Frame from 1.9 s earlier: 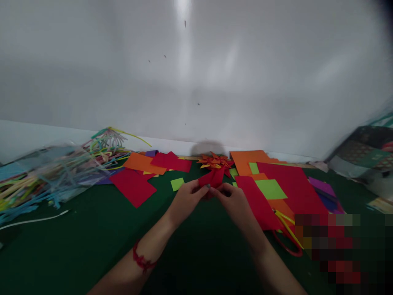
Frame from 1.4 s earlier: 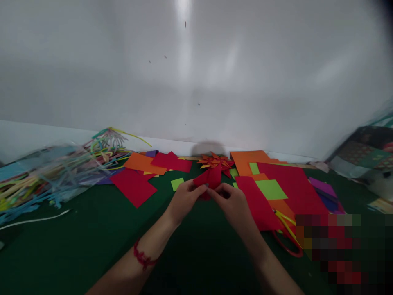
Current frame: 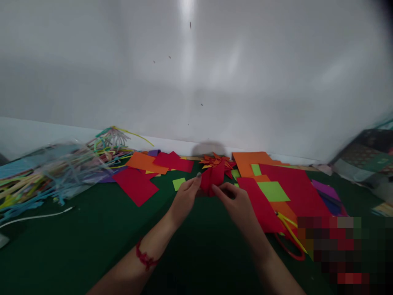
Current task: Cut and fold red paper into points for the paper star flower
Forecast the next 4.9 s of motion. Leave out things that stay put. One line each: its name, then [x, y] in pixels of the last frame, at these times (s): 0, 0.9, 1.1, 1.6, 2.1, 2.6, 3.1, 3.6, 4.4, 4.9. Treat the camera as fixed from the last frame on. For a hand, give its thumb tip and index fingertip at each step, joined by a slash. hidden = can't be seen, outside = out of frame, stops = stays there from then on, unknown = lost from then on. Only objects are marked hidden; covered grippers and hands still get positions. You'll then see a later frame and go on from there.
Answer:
folded red paper piece: [212, 179] [215, 182] [214, 182] [215, 182] [216, 177] [218, 190] [216, 190] [217, 190] [213, 191] [214, 192]
left hand: [204, 177]/[210, 187] [207, 180]/[210, 195] [206, 179]/[208, 196] [210, 182]/[210, 190] [211, 188]/[215, 180] [214, 190]/[215, 186] [211, 187]/[212, 187] [214, 188]/[214, 183] [209, 187]/[209, 184] [211, 187]/[208, 185]
right hand: [215, 186]/[215, 194] [211, 191]/[215, 199] [212, 190]/[213, 195] [214, 191]/[214, 195] [218, 182]/[219, 189] [223, 182]/[221, 184] [221, 182]/[221, 185] [222, 181]/[223, 186] [218, 183]/[218, 187] [218, 184]/[219, 188]

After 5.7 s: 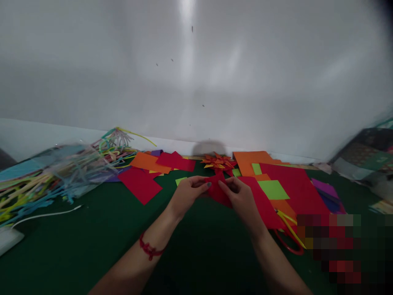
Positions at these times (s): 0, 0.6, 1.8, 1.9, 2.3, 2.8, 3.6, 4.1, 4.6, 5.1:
folded red paper piece: [217, 189] [216, 191] [212, 220] [212, 219] [211, 221] [210, 221] [209, 227] stops
left hand: [212, 184]/[213, 180] [211, 185]/[209, 182] [208, 216]/[207, 213] [208, 216]/[207, 212] [208, 216]/[207, 213] [208, 217]/[205, 213] [208, 219]/[205, 216] [207, 218]/[205, 214] [209, 218]/[205, 215] [208, 217]/[207, 212]
right hand: [221, 182]/[221, 185] [220, 184]/[220, 187] [218, 208]/[215, 215] [218, 208]/[215, 215] [216, 208]/[214, 216] [216, 208]/[213, 216] [213, 216]/[212, 216] stops

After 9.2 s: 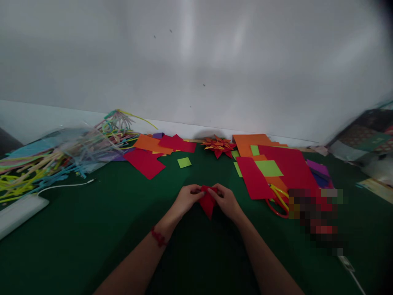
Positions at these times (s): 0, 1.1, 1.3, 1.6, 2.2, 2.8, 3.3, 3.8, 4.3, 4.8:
folded red paper piece: [208, 201] [208, 203] [207, 203] [207, 202] [204, 207] [208, 200] [210, 201] [212, 201] [209, 183] [210, 183]
left hand: [207, 192]/[208, 191] [207, 193]/[206, 194] [206, 193]/[205, 194] [205, 192]/[204, 194] [204, 186]/[200, 196] [206, 187]/[202, 198] [207, 189]/[206, 198] [209, 189]/[208, 197] [206, 188]/[205, 188] [197, 179]/[199, 175]
right hand: [211, 190]/[211, 195] [210, 190]/[211, 195] [210, 191]/[210, 195] [210, 190]/[210, 195] [207, 194]/[207, 199] [212, 187]/[213, 193] [212, 188]/[213, 193] [214, 186]/[215, 192] [220, 181]/[216, 181] [218, 183]/[218, 175]

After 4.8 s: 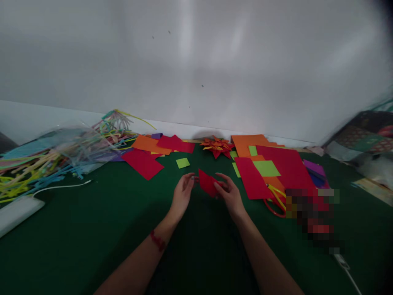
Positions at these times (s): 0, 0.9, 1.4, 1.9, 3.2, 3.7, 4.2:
folded red paper piece: [208, 184] [207, 192] [205, 196] [204, 195] [210, 188] [206, 182] [213, 183]
left hand: [195, 179]/[197, 175] [206, 189]/[207, 187] [203, 184]/[201, 192] [194, 177]/[195, 187] [204, 194]/[210, 187] [202, 184]/[199, 184] [203, 185]/[203, 183]
right hand: [217, 183]/[217, 175] [212, 188]/[209, 189] [209, 192]/[208, 192] [209, 192]/[208, 193] [209, 195]/[207, 178] [213, 186]/[213, 189] [216, 184]/[214, 183]

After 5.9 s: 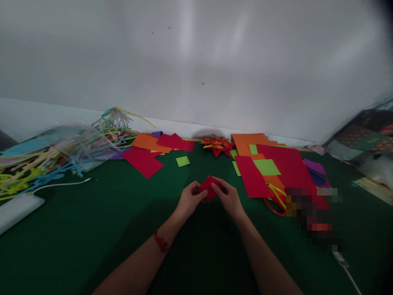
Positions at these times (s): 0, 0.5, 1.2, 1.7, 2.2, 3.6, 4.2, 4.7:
folded red paper piece: [209, 188] [211, 189] [207, 182] [206, 182] [210, 184] [210, 185] [204, 181] [206, 182]
right hand: [214, 185]/[211, 176] [211, 191]/[211, 176] [209, 189]/[209, 185] [211, 187]/[211, 189] [211, 188]/[212, 192] [211, 186]/[214, 193] [209, 189]/[209, 188] [209, 188]/[209, 194]

